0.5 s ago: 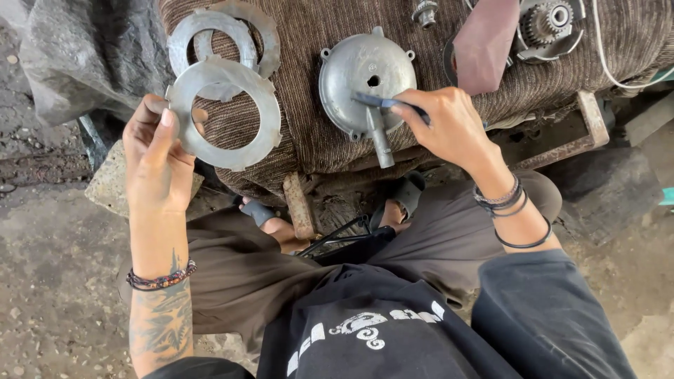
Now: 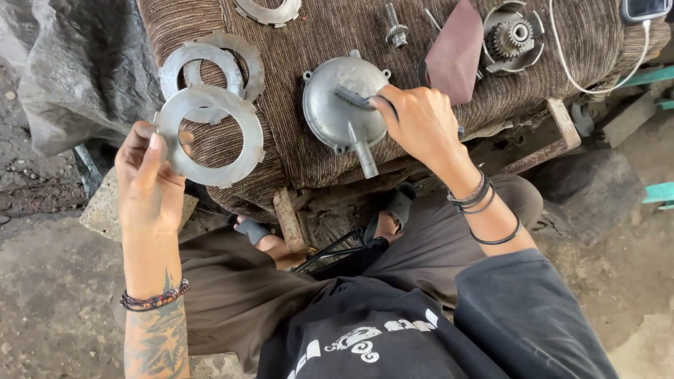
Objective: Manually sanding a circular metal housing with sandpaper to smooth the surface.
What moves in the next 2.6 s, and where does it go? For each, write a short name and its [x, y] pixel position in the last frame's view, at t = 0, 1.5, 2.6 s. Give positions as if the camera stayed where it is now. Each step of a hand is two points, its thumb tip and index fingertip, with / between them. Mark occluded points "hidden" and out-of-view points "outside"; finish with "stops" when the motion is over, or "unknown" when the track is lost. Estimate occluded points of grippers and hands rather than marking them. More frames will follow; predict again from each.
flat metal clutch ring with tabs: [209, 136] [229, 132] [255, 87]
small dark-handled wire brush: [371, 102] [396, 91] [378, 83]
left hand: [158, 137]/[155, 138] [171, 126]/[176, 137] [185, 87]/[192, 95]
right hand: [375, 101]/[384, 106] [398, 95]/[404, 99] [378, 84]/[387, 89]

